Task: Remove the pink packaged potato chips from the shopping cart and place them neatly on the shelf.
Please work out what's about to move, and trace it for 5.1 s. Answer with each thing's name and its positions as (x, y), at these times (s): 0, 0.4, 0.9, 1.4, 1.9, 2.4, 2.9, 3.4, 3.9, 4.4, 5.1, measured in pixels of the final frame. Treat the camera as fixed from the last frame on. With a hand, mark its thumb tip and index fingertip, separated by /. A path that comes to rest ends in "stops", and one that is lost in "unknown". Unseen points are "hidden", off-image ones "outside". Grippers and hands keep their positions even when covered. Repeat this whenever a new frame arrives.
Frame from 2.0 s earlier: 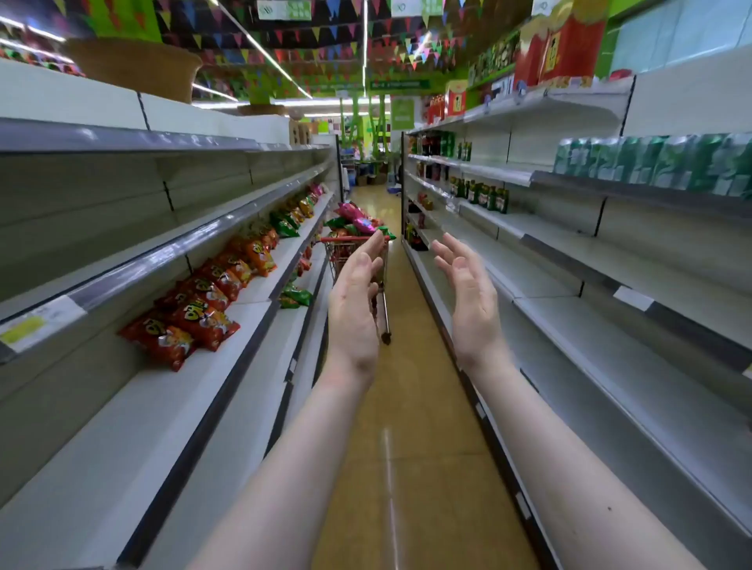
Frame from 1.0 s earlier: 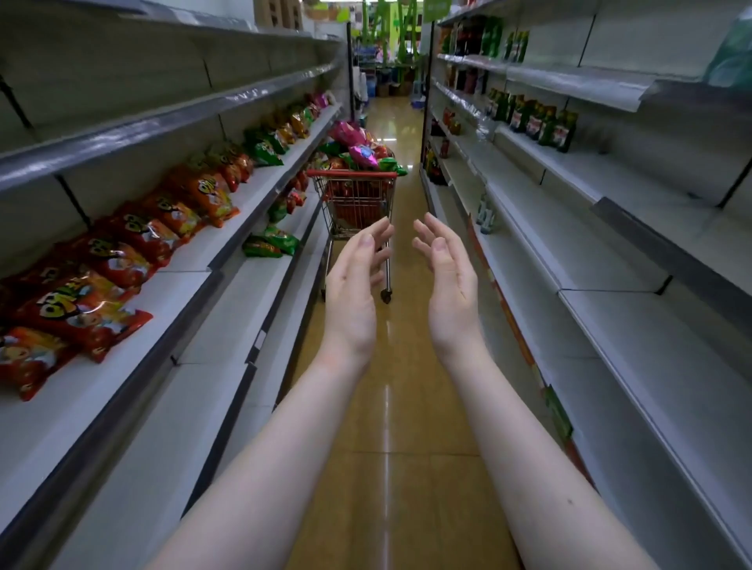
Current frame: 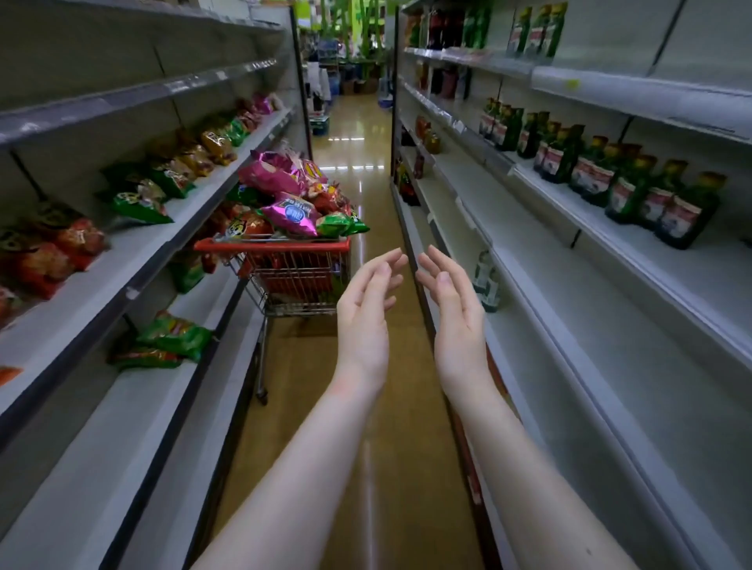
left hand: (384, 263)/(406, 246) (392, 168)/(403, 159) (383, 116)/(391, 112) (388, 108)/(394, 106) (373, 101)/(379, 100) (358, 85)/(363, 87) (343, 82)/(347, 83) (313, 79)/(317, 78) (272, 85)/(275, 85) (281, 91)/(280, 91) (320, 97)/(322, 98)
right hand: (437, 269)/(424, 244) (426, 175)/(418, 165) (405, 131)/(401, 125) (404, 116)/(401, 112) (387, 107)/(384, 104) (372, 91)/(370, 89) (352, 86)/(350, 84) (322, 82)/(320, 79) (283, 86)/(278, 85) (279, 93)/(274, 94) (311, 103)/(308, 102)

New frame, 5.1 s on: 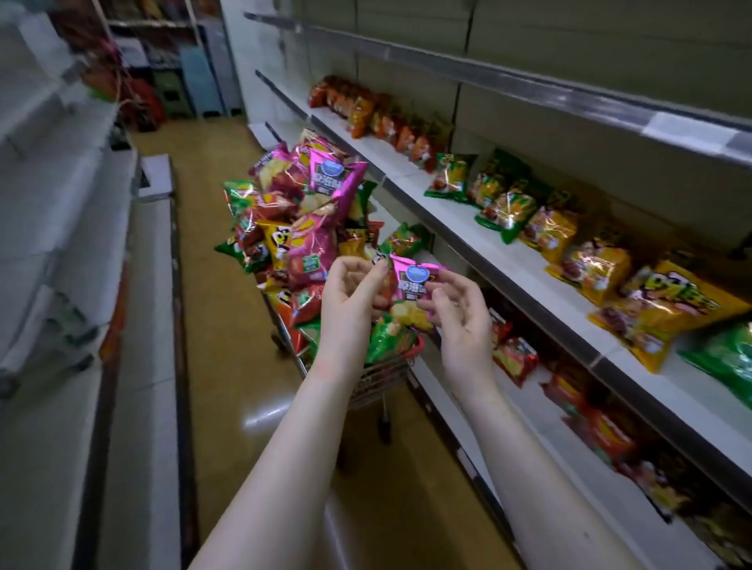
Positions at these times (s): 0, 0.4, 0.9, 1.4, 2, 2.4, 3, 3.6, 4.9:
magenta Copico chip bag: (333, 187) (333, 187) (333, 187) (333, 187) (336, 186) (334, 193) (358, 148) (392, 216) (737, 392)
magenta Copico chip bag: (412, 291) (412, 291) (412, 291) (412, 291) (413, 288) (419, 298) (417, 305) (420, 301) outside
left hand: (383, 261)/(378, 275) (329, 251)/(309, 264) (305, 201)/(300, 211) (315, 168)/(308, 164) (336, 168)/(312, 166) (338, 172)/(303, 175) (365, 140)/(344, 133) (396, 197)/(380, 195) outside/(727, 293)
right hand: (434, 288)/(434, 270) (376, 246)/(384, 268) (357, 203)/(363, 220) (369, 208)/(376, 197) (400, 259)/(442, 258) (402, 277)/(448, 274) (406, 285)/(452, 283) (402, 275)/(436, 277) outside

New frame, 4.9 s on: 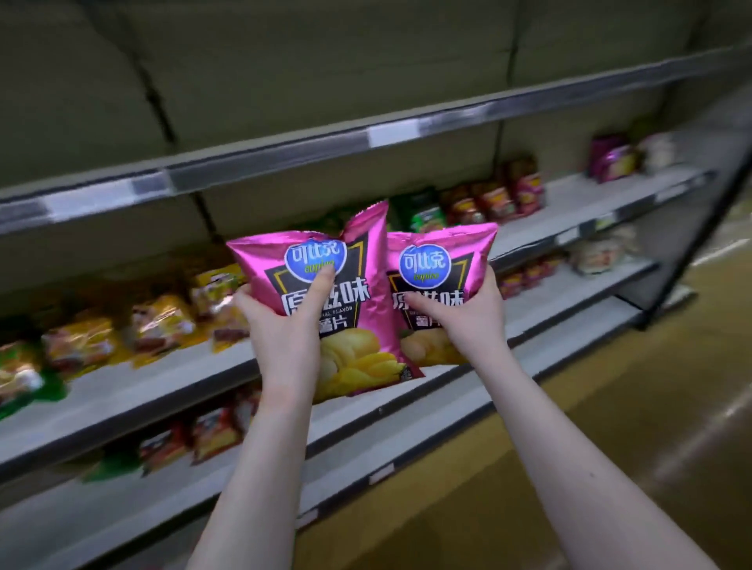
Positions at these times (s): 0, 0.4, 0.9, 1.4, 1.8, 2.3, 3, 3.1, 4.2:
magenta Copico chip bag: (327, 308) (564, 239) (648, 193) (680, 155) (666, 157) (592, 157) (566, 177) (560, 179) (550, 170)
magenta Copico chip bag: (437, 294) (673, 235) (735, 191) (744, 161) (717, 153) (667, 144) (650, 148) (650, 147) (611, 160)
left hand: (327, 270)/(264, 276) (606, 195)/(545, 197) (688, 148)/(635, 155) (713, 118)/(677, 123) (694, 121)/(672, 125) (621, 127)/(591, 142) (588, 156)/(571, 164) (584, 157)/(566, 170) (616, 164)/(587, 175)
right hand: (406, 298)/(453, 263) (653, 229)/(690, 208) (716, 180)/(751, 172) (731, 146)/outside (700, 150)/(719, 142) (662, 140)/(667, 140) (648, 150)/(647, 146) (649, 148)/(644, 142) (608, 163)/(592, 164)

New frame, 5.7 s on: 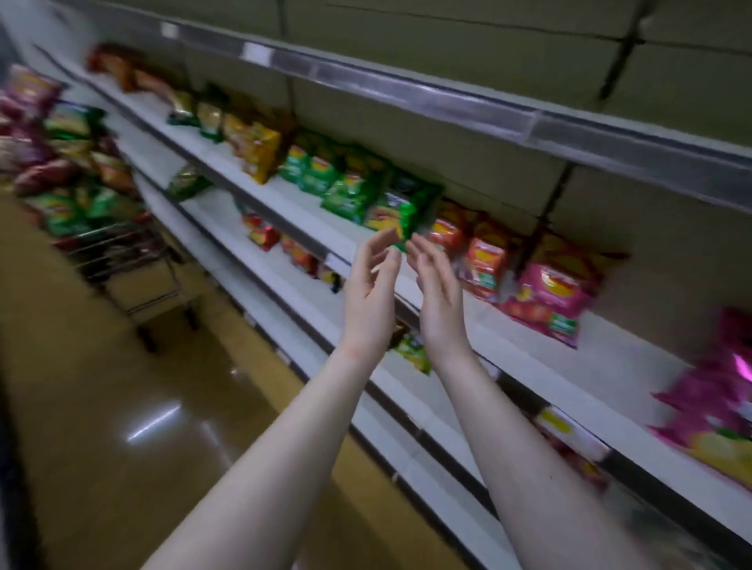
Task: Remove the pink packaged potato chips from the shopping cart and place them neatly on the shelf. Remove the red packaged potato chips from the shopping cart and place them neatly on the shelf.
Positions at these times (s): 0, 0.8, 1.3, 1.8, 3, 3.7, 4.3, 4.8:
pink Lay's chip bag: (31, 91) (31, 91) (31, 91) (31, 91) (31, 91) (37, 95) outside outside
left hand: (395, 248)/(401, 228) (68, 182)/(68, 177) (3, 149)/outside outside outside (26, 89)/(12, 94) outside outside
right hand: (414, 253)/(405, 235) (96, 179)/(87, 170) (38, 158)/(30, 153) outside outside (4, 74)/(2, 70) (9, 77)/(9, 71) (2, 113)/(59, 136)

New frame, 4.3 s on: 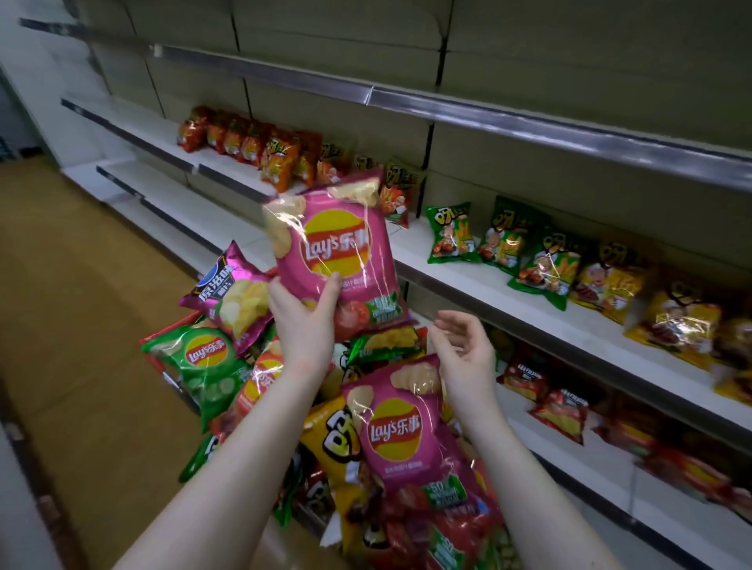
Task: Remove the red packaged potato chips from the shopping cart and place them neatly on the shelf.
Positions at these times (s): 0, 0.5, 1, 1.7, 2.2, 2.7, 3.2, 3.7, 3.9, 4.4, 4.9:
pink Lay's chip bag: (338, 256) (345, 373) (378, 326) outside hidden hidden hidden hidden hidden outside outside
pink Lay's chip bag: (408, 437) (415, 438) (448, 377) outside hidden hidden hidden hidden hidden hidden hidden
left hand: (341, 269)/(296, 268) (326, 364)/(308, 363) (358, 312)/(345, 311) outside/(735, 350) unknown
right hand: (431, 326)/(436, 313) (406, 411)/(440, 397) (438, 351)/(457, 356) outside unknown

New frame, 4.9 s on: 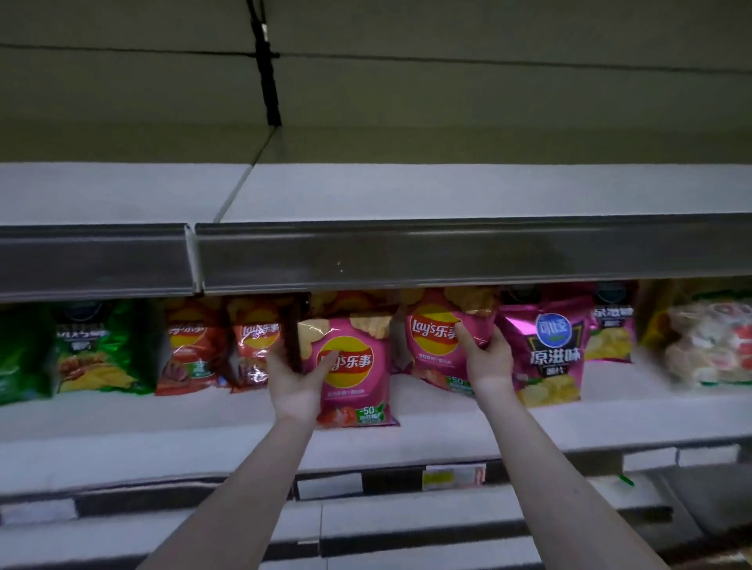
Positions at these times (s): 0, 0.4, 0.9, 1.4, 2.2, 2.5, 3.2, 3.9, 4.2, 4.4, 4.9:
pink Lay's chip bag: (447, 338) (436, 328) (439, 326) (441, 318) (442, 325) (442, 325) hidden hidden hidden hidden hidden
left hand: (337, 348)/(293, 334) (430, 359)/(407, 341) (434, 373)/(417, 355) (438, 373)/(425, 356) (358, 358)/(351, 340) (53, 449)/(45, 426) unknown
right hand: (456, 320)/(465, 318) (448, 320)/(452, 317) (452, 317)/(482, 317) (443, 346)/(464, 326) (397, 348)/(380, 347) (157, 413)/(123, 420) unknown

